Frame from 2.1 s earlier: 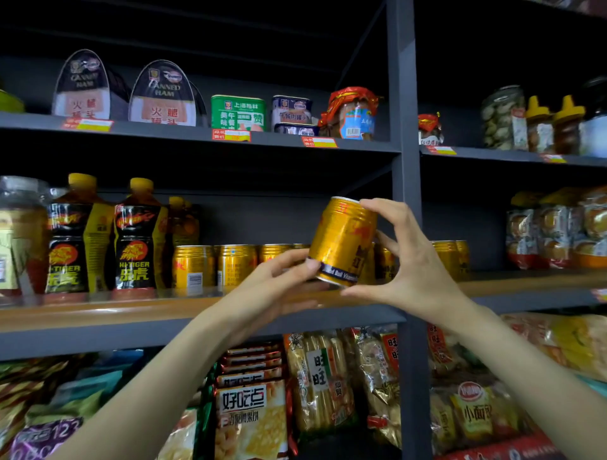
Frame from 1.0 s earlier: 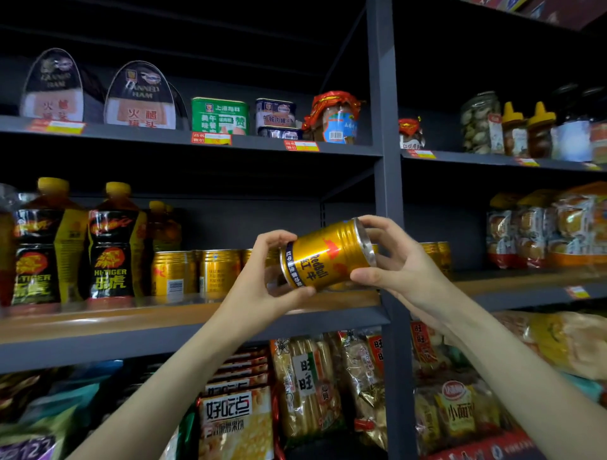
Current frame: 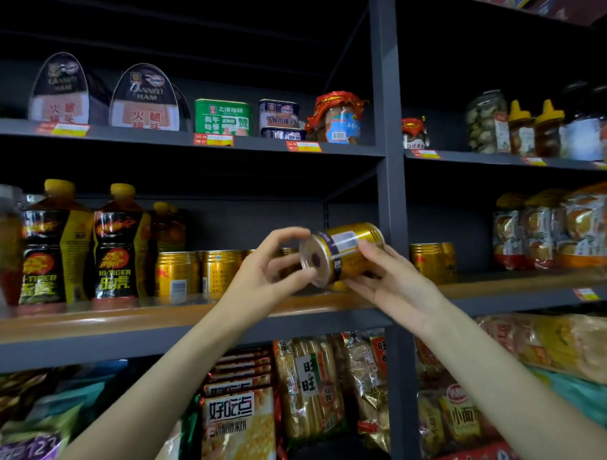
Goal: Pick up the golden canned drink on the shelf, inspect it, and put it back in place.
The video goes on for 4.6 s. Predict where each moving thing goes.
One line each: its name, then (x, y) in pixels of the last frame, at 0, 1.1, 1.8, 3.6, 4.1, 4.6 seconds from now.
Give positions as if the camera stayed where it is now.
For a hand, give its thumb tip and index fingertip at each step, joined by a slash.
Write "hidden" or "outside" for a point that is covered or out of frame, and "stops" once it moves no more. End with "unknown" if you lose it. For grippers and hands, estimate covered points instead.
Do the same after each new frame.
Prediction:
golden Red Bull can: (341, 253) (386, 248) (435, 252) (461, 262) stops
golden Red Bull can: hidden hidden hidden (289, 263) (286, 265) (298, 255)
left hand: (317, 276)/(315, 235) (316, 278)/(331, 259) (364, 258)/(378, 238) (279, 236)/(269, 226) unknown
right hand: (361, 245)/(350, 238) (367, 280)/(391, 211) (458, 222)/(454, 233) (298, 258)/(282, 223) (291, 263)/(274, 242) (296, 254)/(287, 231)

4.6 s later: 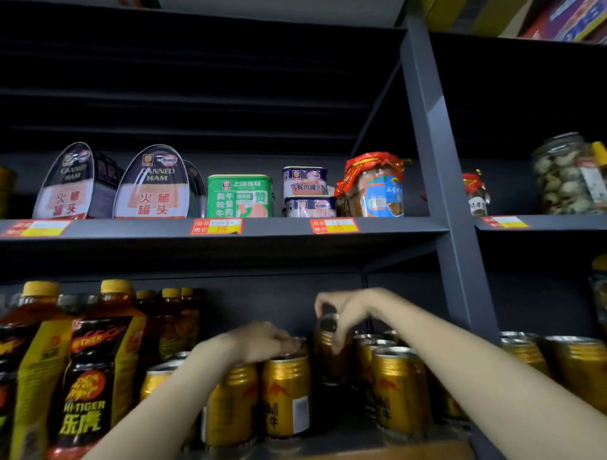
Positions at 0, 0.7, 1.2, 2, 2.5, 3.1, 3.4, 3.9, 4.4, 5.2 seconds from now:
golden Red Bull can: (334, 349) (361, 383) (348, 403) (312, 435) (324, 432) (337, 415) (325, 415) (346, 433) (374, 459) (442, 436)
left hand: (300, 341)/(298, 343) (353, 443)/(323, 339) outside/(308, 364) (285, 416)/(261, 329) (285, 455)/(293, 391) outside/(289, 352) outside/(308, 350) outside/(325, 365) outside/(352, 406) (324, 441)/(321, 373)
right hand: (331, 349)/(318, 315) (391, 377)/(381, 333) (380, 430)/(379, 332) outside/(332, 405) (358, 373)/(351, 388) (365, 359)/(348, 347) (363, 368)/(337, 369) (386, 367)/(356, 357) outside/(388, 321) outside/(428, 326)

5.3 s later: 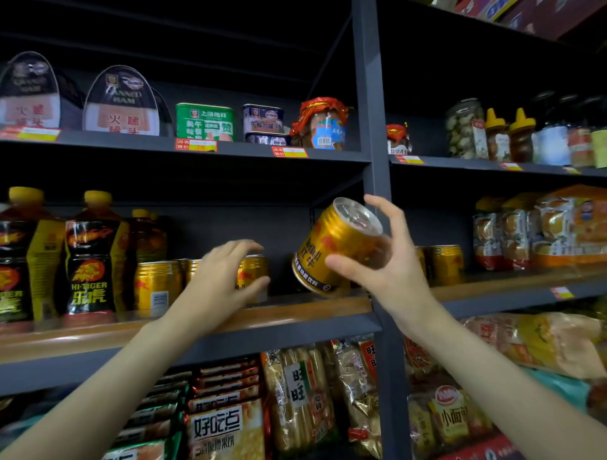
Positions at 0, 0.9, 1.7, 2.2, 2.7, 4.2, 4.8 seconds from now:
golden Red Bull can: (446, 264) (446, 264) (446, 264) (446, 264) (446, 264) (434, 176) (359, 201)
golden Red Bull can: (337, 247) (292, 259) (288, 275) (287, 273) (287, 273) (287, 273) hidden
golden Red Bull can: (417, 262) (417, 262) (417, 262) (417, 262) (417, 262) (315, 212) (288, 274)
left hand: (267, 280)/(263, 246) (249, 272)/(250, 258) (245, 273)/(248, 261) (245, 275)/(248, 261) (326, 251)/(332, 220) (324, 220)/(304, 185) (299, 273)/(293, 237)
right hand: (325, 266)/(356, 195) (268, 256)/(303, 216) (286, 262)/(283, 256) (284, 242)/(280, 238) (439, 250)/(438, 241) (409, 197)/(439, 154) (345, 225)/(366, 184)

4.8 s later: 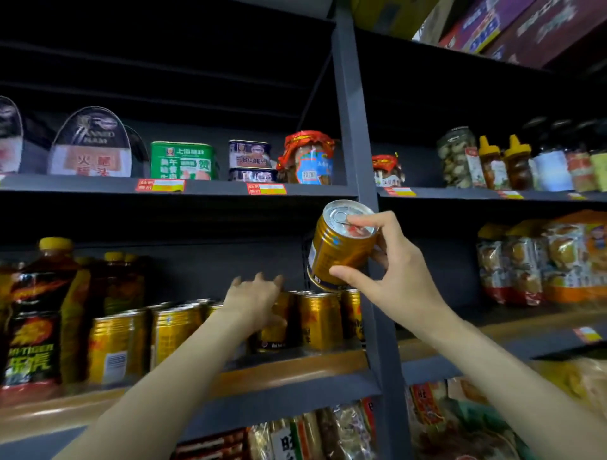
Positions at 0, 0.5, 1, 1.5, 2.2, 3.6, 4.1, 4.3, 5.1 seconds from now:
golden Red Bull can: (340, 245) (303, 273) (269, 325) (269, 322) hidden hidden hidden hidden hidden
golden Red Bull can: (421, 302) (421, 302) (421, 302) (421, 302) (421, 302) (266, 327) stops
golden Red Bull can: (322, 321) (322, 321) (322, 321) (322, 321) (322, 321) (322, 321) (318, 323) (306, 310) (264, 315)
left hand: (285, 320)/(279, 278) (255, 319)/(248, 283) (231, 327)/(224, 303) (230, 329)/(228, 296) (297, 300)/(290, 278) (220, 327)/(219, 312) (217, 331)/(220, 308) (221, 328)/(224, 304) (282, 354)/(239, 265)
right hand: (328, 271)/(349, 224) (290, 282)/(301, 242) (246, 333)/(263, 291) (275, 326)/(268, 295) (416, 285)/(418, 260) (246, 331)/(262, 301) (300, 331)/(309, 284) (289, 312)/(299, 269) (303, 285)/(280, 292)

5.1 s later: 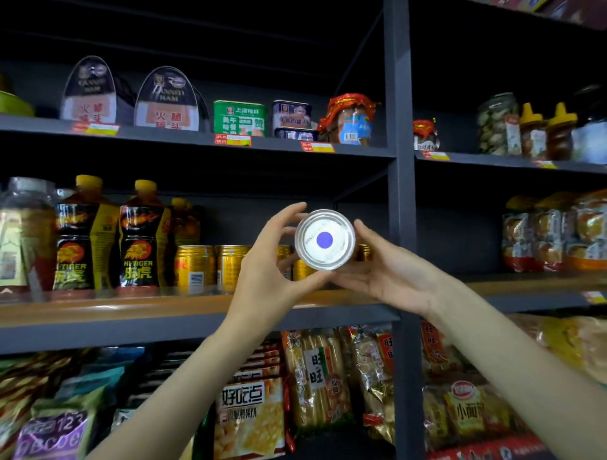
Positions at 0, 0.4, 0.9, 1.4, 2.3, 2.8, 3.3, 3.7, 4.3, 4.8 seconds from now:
golden Red Bull can: (326, 241) (344, 237) (341, 253) (358, 258) (382, 230) (452, 215) (447, 249) (439, 255) stops
golden Red Bull can: hidden hidden hidden hidden hidden hidden hidden (389, 257) (343, 268) (353, 242)
left hand: (335, 271)/(308, 204) (334, 257)/(323, 231) (328, 281)/(324, 223) (343, 290)/(330, 237) (365, 265)/(351, 217) (408, 245)/(410, 206) (391, 250)/(402, 220) (382, 244)/(398, 220) (313, 248)/(299, 243) (317, 258)/(302, 241)
right hand: (352, 225)/(327, 233) (355, 232)/(359, 207) (353, 229)/(347, 240) (365, 216)/(358, 241) (387, 242)/(389, 202) (445, 232)/(466, 185) (434, 263)/(434, 218) (429, 243)/(435, 219) (332, 254)/(324, 228) (339, 245)/(340, 200)

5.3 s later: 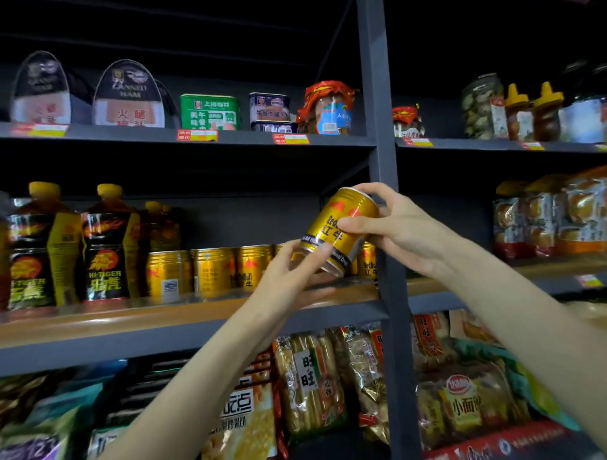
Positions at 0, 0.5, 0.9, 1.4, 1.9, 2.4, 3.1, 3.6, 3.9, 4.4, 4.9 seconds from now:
golden Red Bull can: (340, 230) (337, 241) (329, 238) (342, 238) (332, 235) (357, 241) (469, 230) (462, 249) stops
left hand: (329, 248)/(328, 243) (319, 269)/(317, 249) (342, 272)/(308, 202) (337, 260)/(322, 218) (328, 269)/(305, 219) (350, 287)/(328, 254) (386, 251)/(395, 232) (359, 246)/(364, 217) (283, 236)/(279, 209) (288, 262)/(278, 254) (289, 261)/(278, 254)
right hand: (341, 229)/(340, 192) (339, 217)/(333, 208) (348, 221)/(335, 236) (363, 219)/(348, 221) (351, 247)/(351, 205) (348, 269)/(361, 190) (442, 212)/(461, 208) (467, 176)/(459, 192) (333, 186)/(328, 189) (330, 262)/(313, 241) (317, 267)/(322, 249)

